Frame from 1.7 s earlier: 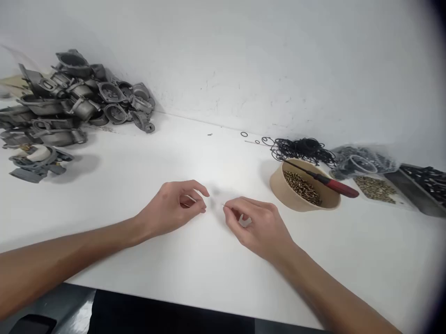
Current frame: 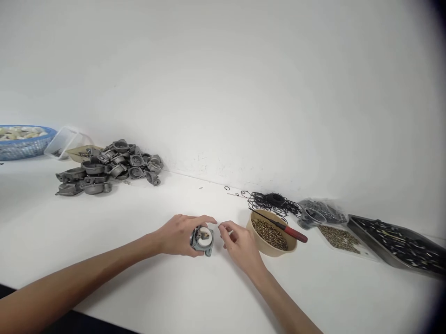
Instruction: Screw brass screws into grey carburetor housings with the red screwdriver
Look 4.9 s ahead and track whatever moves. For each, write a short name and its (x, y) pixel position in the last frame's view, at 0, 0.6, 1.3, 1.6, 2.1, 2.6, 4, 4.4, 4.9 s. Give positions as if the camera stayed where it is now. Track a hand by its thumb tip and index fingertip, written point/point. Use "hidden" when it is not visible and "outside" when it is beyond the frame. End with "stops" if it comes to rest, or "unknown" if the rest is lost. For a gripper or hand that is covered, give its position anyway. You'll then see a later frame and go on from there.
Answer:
grey metal carburetor bowl cover: (155, 163) (155, 163) (155, 163) (155, 163) (155, 163) (155, 165) (230, 222) (225, 225) (209, 223)
left hand: (202, 254)/(215, 224) (200, 258)/(211, 220) (196, 238)/(206, 221) (195, 237)/(205, 221) (197, 239)/(205, 221) (155, 167)/(153, 163) (222, 215)/(227, 214) (203, 255)/(205, 233) (213, 259)/(206, 215)
right hand: (220, 226)/(220, 234) (217, 228)/(216, 232) (205, 252)/(207, 222) (206, 251)/(209, 219) (206, 249)/(211, 217) (207, 244)/(216, 213) (250, 212)/(235, 212) (243, 213)/(228, 212) (225, 232)/(221, 214)

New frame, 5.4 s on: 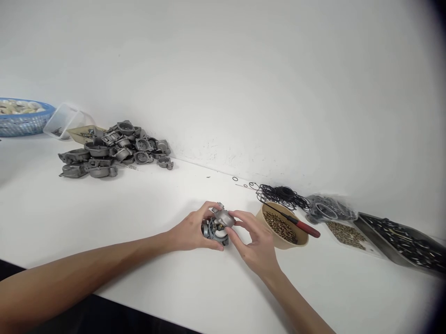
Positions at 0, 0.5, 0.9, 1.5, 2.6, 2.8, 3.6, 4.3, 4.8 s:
grey metal carburetor bowl cover: (224, 217) (225, 218) (225, 218) (225, 216) (218, 229) (219, 228) (221, 228) stops
left hand: (224, 251)/(222, 211) (223, 250)/(224, 213) (223, 250)/(223, 207) (223, 251)/(222, 202) (224, 252)/(222, 212) (223, 251)/(223, 214) (220, 244)/(222, 202) (215, 244)/(226, 206) (220, 228)/(224, 211)
right hand: (229, 228)/(229, 214) (230, 224)/(229, 209) (232, 219)/(230, 207) (236, 222)/(234, 207) (234, 229)/(232, 212) (266, 209)/(261, 208) (276, 230)/(264, 225) (278, 230)/(266, 228) (264, 220)/(264, 218)

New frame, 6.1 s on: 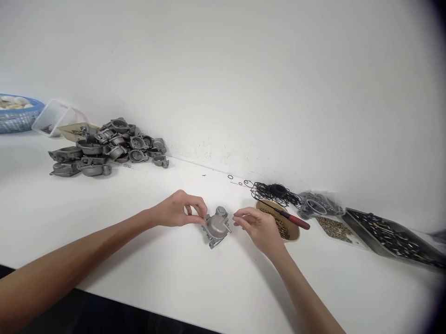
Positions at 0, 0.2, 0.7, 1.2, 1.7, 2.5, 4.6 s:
small brass screw: (234, 217) (233, 217) (234, 216) (233, 217) (233, 217) (229, 228) (223, 237)
left hand: (205, 223)/(205, 220) (207, 226)/(207, 223) (208, 223)/(209, 226) (205, 222)/(208, 226) (205, 223)/(209, 226) (211, 237)/(210, 217) (216, 248)/(220, 217)
right hand: (234, 217)/(236, 218) (232, 218)/(234, 218) (234, 218)/(235, 218) (234, 218)/(236, 218) (235, 217)/(239, 217) (232, 229)/(231, 231) unknown

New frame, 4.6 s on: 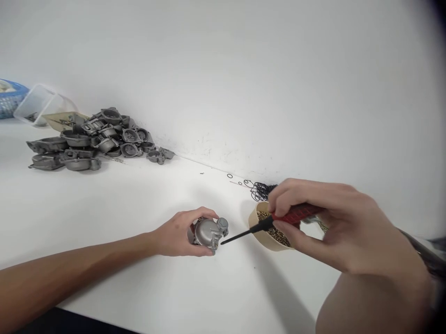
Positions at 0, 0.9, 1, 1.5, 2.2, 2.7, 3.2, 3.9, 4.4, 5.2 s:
red-handled screwdriver: hidden (259, 219) (260, 219) (258, 219) (250, 217) (254, 217) (248, 219) stops
left hand: (211, 256)/(217, 221) (212, 255)/(218, 221) (212, 255)/(218, 221) (211, 255)/(218, 220) (211, 254)/(222, 227) stops

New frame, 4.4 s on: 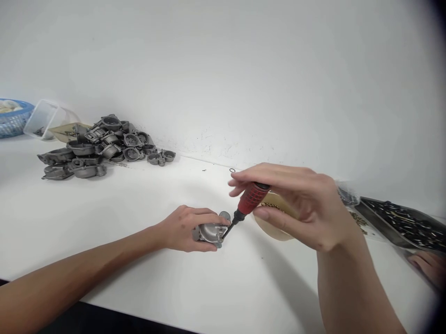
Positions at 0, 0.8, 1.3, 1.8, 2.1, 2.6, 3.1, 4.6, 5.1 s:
red-handled screwdriver: (243, 210) (244, 211) (246, 208) (246, 212) (243, 212) (242, 213) (241, 213) (240, 202) (235, 205)
left hand: (217, 250)/(226, 224) (217, 251)/(227, 223) (216, 251)/(228, 224) (216, 252)/(228, 224) (214, 249)/(227, 224) (214, 248)/(227, 225) (215, 249)/(227, 224) (214, 246)/(217, 213) (217, 248)/(219, 213)
right hand: (252, 210)/(236, 180) (254, 209)/(235, 181) (247, 216)/(237, 181) (254, 210)/(236, 182) (253, 213)/(232, 180) (246, 217)/(233, 190) (253, 211)/(232, 198) (242, 206)/(242, 171) (237, 209)/(232, 176)

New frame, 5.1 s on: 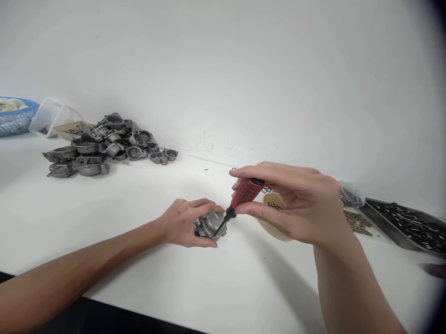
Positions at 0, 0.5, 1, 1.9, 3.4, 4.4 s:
red-handled screwdriver: (236, 204) (225, 206) (224, 209) (225, 207) (222, 200) (223, 201)
small brass screw: (213, 236) (212, 234) (205, 235) (204, 234) (210, 233) (206, 232)
right hand: (238, 208)/(233, 175) (228, 209)/(220, 174) (229, 213)/(226, 182) (233, 209)/(220, 172) (223, 210)/(217, 176) (224, 211)/(218, 175)

